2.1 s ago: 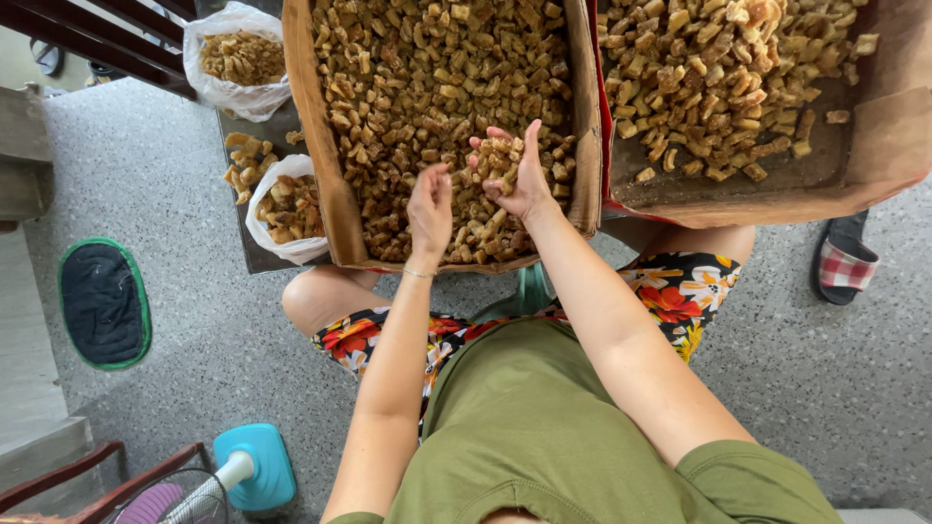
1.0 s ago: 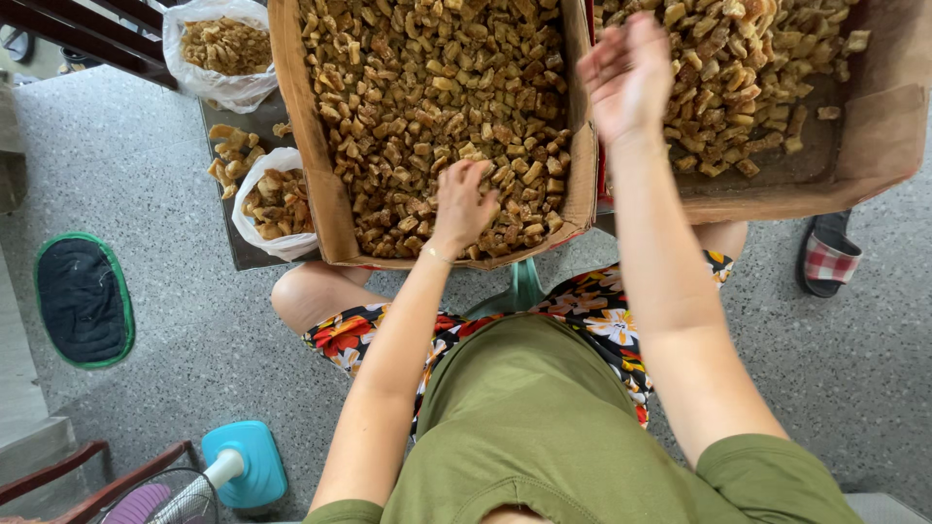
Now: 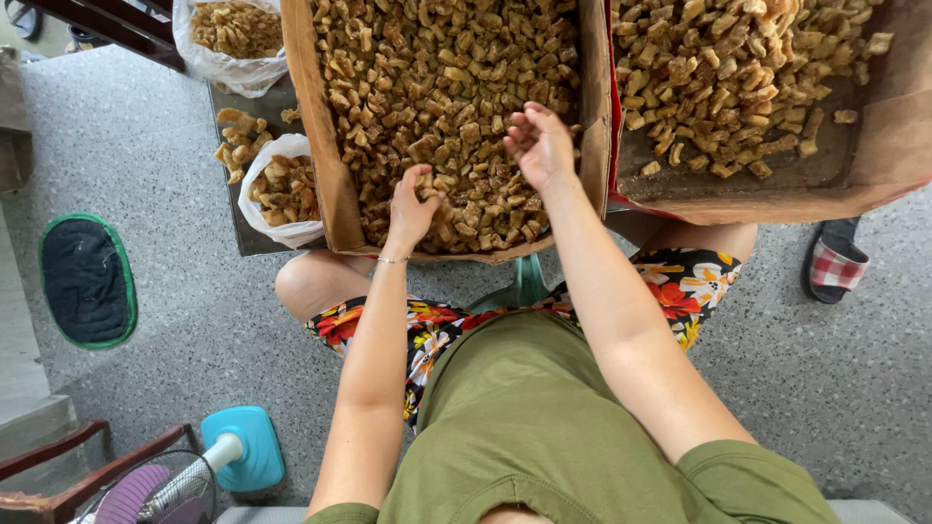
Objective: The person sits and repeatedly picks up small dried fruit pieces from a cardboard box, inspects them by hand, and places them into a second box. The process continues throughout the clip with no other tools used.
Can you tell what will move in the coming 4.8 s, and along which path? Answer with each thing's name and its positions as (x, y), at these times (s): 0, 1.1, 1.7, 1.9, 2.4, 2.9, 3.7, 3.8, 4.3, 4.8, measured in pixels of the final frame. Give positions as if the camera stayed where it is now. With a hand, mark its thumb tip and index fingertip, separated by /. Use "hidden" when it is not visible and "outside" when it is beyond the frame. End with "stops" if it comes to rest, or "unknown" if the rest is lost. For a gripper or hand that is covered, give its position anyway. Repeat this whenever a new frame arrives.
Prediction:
handful of dried fruit pieces: hidden (492, 157) (490, 162) (493, 152) (496, 156) (509, 147) (489, 149) stops
left hand: (440, 196)/(427, 168) (464, 157)/(461, 124) (417, 151)/(415, 132) (419, 164)/(412, 141) (473, 140)/(471, 117) (467, 197)/(454, 164) (436, 163)/(454, 156) (457, 160)/(469, 150) (447, 139)/(474, 149) (464, 153)/(466, 136)
right hand: (530, 114)/(527, 108) (517, 120)/(475, 129) (494, 136)/(470, 124) (526, 116)/(487, 118) (526, 117)/(483, 121) (515, 125)/(507, 114) (533, 118)/(487, 118) (528, 120)/(483, 121) (524, 117)/(479, 118) (522, 120)/(475, 118)

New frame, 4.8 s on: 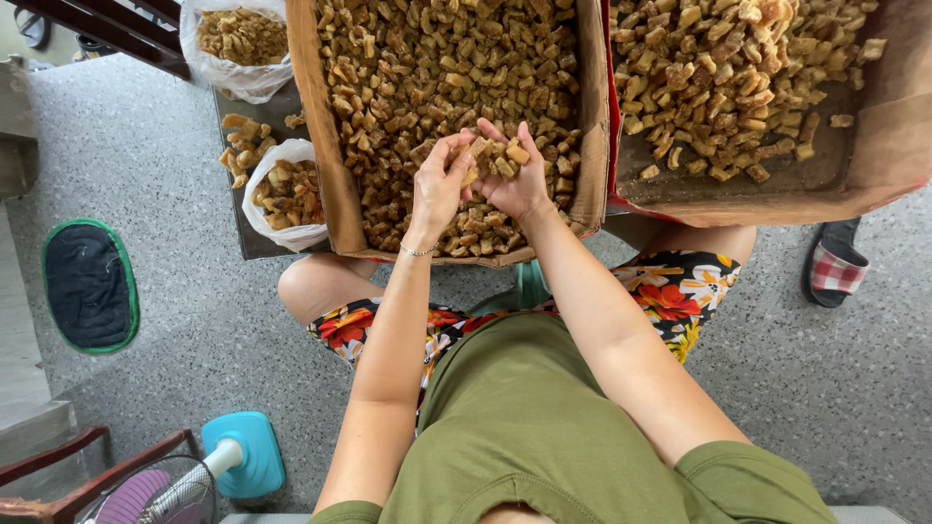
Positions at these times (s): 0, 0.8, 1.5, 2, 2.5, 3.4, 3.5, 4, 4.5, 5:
handful of dried fruit pieces: (498, 157) (506, 155) (723, 5) hidden hidden hidden hidden hidden hidden hidden
handful of dried fruit pieces: hidden hidden hidden hidden hidden (500, 150) (499, 149) (494, 150) (535, 136) (527, 142)
left hand: (470, 154)/(471, 137) (463, 181)/(462, 165) (505, 223)/(477, 180) (513, 236)/(482, 186) (479, 204)/(483, 183) (475, 168)/(474, 127) (475, 168)/(475, 126) (456, 139)/(455, 110) (520, 224)/(523, 178) (484, 228)/(480, 196)
right hand: (527, 123)/(480, 120) (537, 118)/(504, 121) outside (595, 36)/(583, 45) (548, 117)/(540, 118) (527, 111)/(489, 113) (528, 110)/(489, 112) (530, 112)/(486, 118) (569, 105)/(544, 100) (555, 108)/(531, 107)

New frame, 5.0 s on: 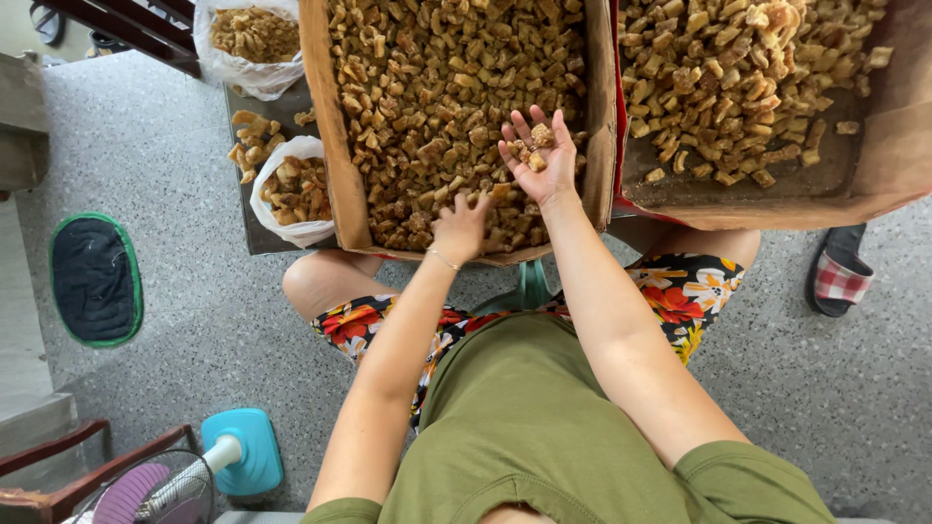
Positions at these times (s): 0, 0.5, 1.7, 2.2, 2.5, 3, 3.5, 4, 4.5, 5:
handful of dried fruit pieces: (532, 146) (526, 147) (540, 154) (532, 149) (540, 154) (578, 199) (595, 202) (557, 161) (514, 164) (499, 167)
small dried fruit piece: hidden hidden hidden (435, 157) (402, 143) hidden hidden hidden hidden hidden
left hand: (487, 230)/(484, 199) (486, 178)/(491, 157) (450, 152)/(432, 143) (433, 151)/(429, 146) (398, 141)/(401, 138) (341, 109)/(337, 110) (342, 90)/(342, 84) (503, 149)/(497, 124) (469, 175)/(463, 147) (460, 175)/(460, 143)
right hand: (560, 113)/(536, 111) (559, 113)/(521, 109) (554, 127)/(542, 126) (548, 122)/(535, 121) (556, 127)/(541, 123) (597, 173)/(585, 170) (622, 180)/(602, 173) (597, 142)/(571, 132) (529, 131)/(510, 136) (508, 134)/(488, 140)

